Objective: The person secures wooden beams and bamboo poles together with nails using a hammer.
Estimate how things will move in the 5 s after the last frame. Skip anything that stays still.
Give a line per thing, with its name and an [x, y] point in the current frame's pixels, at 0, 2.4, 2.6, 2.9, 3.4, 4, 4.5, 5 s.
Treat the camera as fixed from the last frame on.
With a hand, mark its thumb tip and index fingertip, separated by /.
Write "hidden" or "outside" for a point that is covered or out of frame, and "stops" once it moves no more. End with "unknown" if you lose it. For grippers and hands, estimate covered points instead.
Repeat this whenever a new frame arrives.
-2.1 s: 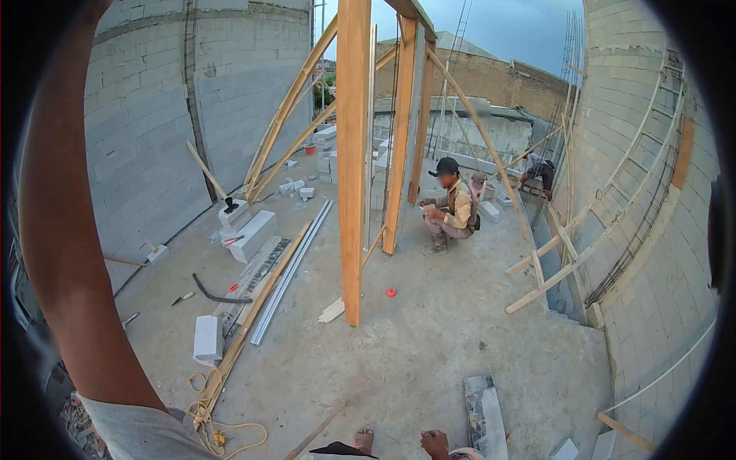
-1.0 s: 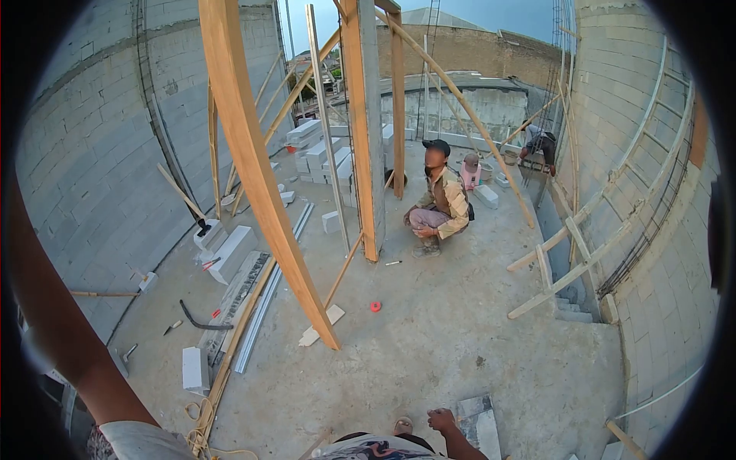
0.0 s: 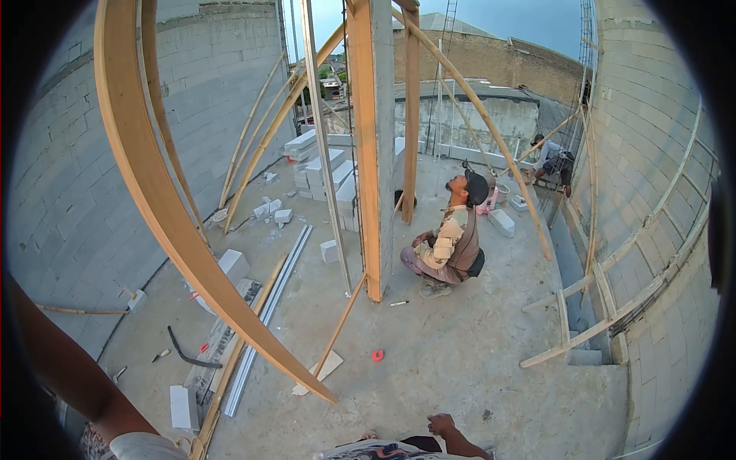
right hand: [424, 422]/[428, 422] [430, 284]/[432, 286] [426, 233]/[426, 237] [409, 140]/[407, 143] [390, 91]/[384, 96] stops

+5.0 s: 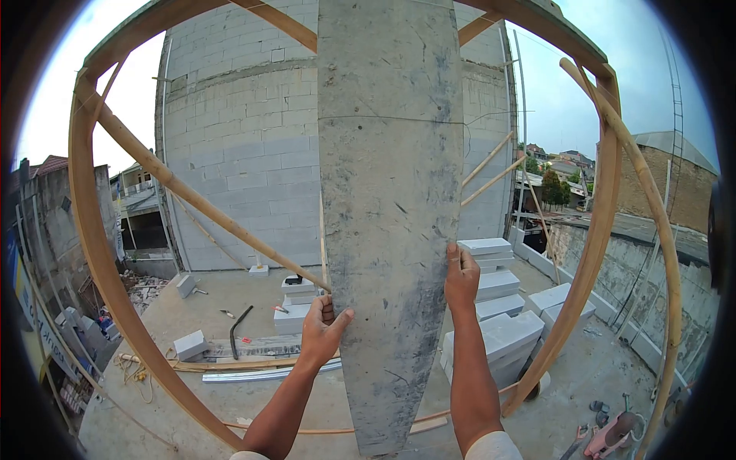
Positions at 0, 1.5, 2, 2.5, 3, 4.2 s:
left hand: [350, 311]/[339, 299] [353, 311]/[336, 299] [350, 309]/[334, 300] [354, 309]/[336, 299] [333, 401]/[316, 384] [238, 392]/[235, 387]
right hand: [452, 244]/[447, 254] [452, 244]/[447, 260] [452, 245]/[445, 259] [451, 248]/[449, 250] [475, 244]/[483, 245] [299, 340]/[303, 344]

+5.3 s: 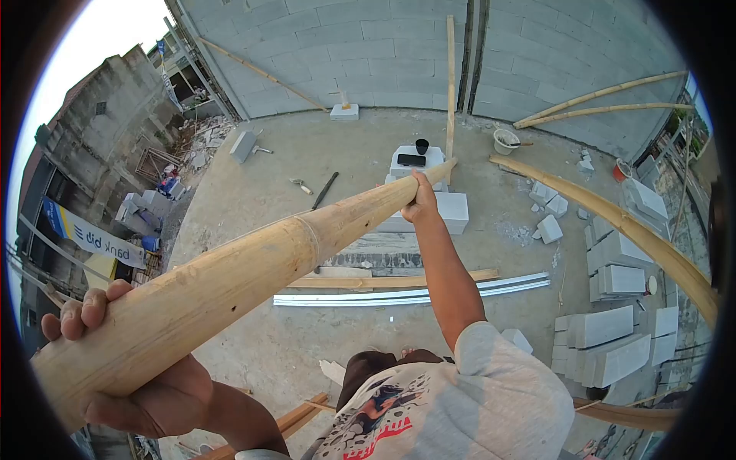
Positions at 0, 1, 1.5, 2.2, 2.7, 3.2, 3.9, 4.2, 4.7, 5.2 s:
long thick bamboo pole: [293, 247] [319, 4] [275, 35] [212, 99] [124, 163] [70, 285] [79, 275] [77, 276] [101, 264] [146, 269]
right hand: [418, 167]/[407, 174] [438, 4]/[430, 13] unknown

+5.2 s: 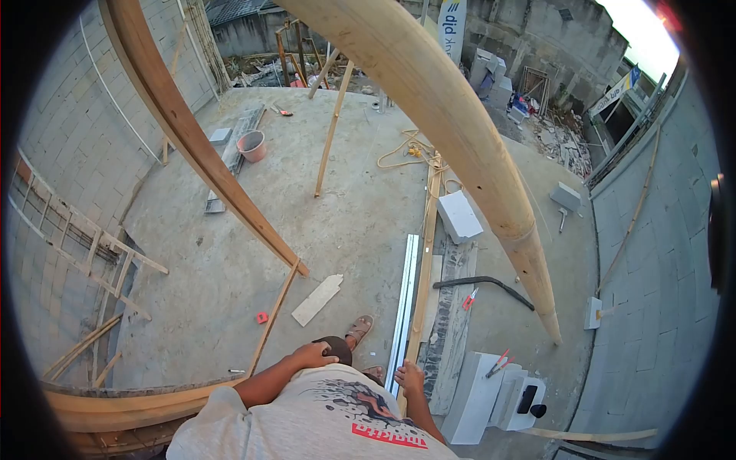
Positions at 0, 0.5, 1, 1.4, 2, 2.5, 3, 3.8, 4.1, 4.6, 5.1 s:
left hand: [338, 355]/[328, 346] [318, 319]/[313, 311] [300, 369]/[297, 373] [336, 383]/[334, 386] [331, 408]/[330, 407] [263, 365]/[271, 370] [246, 330]/[254, 338] [224, 261]/[225, 263] [187, 233]/[189, 238] [186, 203]/[186, 210] [230, 152]/[232, 158]
right hand: [408, 358]/[406, 361] [407, 324]/[410, 327] [347, 305]/[353, 306] [345, 313]/[352, 309] [290, 375]/[296, 367] [311, 301]/[322, 297] [311, 324]/[325, 325] [261, 283]/[272, 285] [223, 236]/[230, 242] [229, 171]/[234, 176] [257, 144]/[258, 146]

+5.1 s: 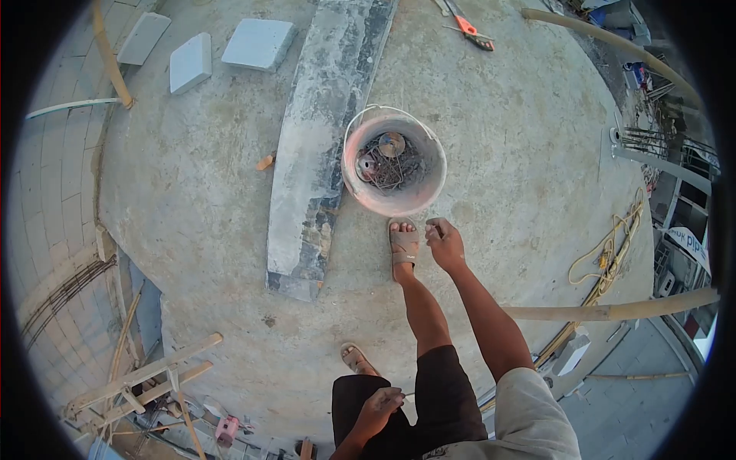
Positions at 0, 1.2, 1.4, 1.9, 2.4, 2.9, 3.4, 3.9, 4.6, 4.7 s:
small steel nails: hidden hidden hidden hidden hidden hidden hidden [404, 174] [391, 204] [400, 229]
left hand: [396, 396]/[396, 392] [399, 299]/[404, 308] [400, 297]/[405, 307] [405, 295]/[410, 304] [409, 293]/[413, 303] [413, 292]/[416, 302] unknown
right hand: [430, 230]/[429, 228] [375, 162]/[377, 162] [374, 169]/[374, 167] [394, 172]/[402, 161] [398, 180]/[397, 172] [402, 174]/[411, 166] [392, 172]/[396, 171] [406, 174]/[411, 167] [391, 208]/[395, 202] [398, 235]/[403, 229]

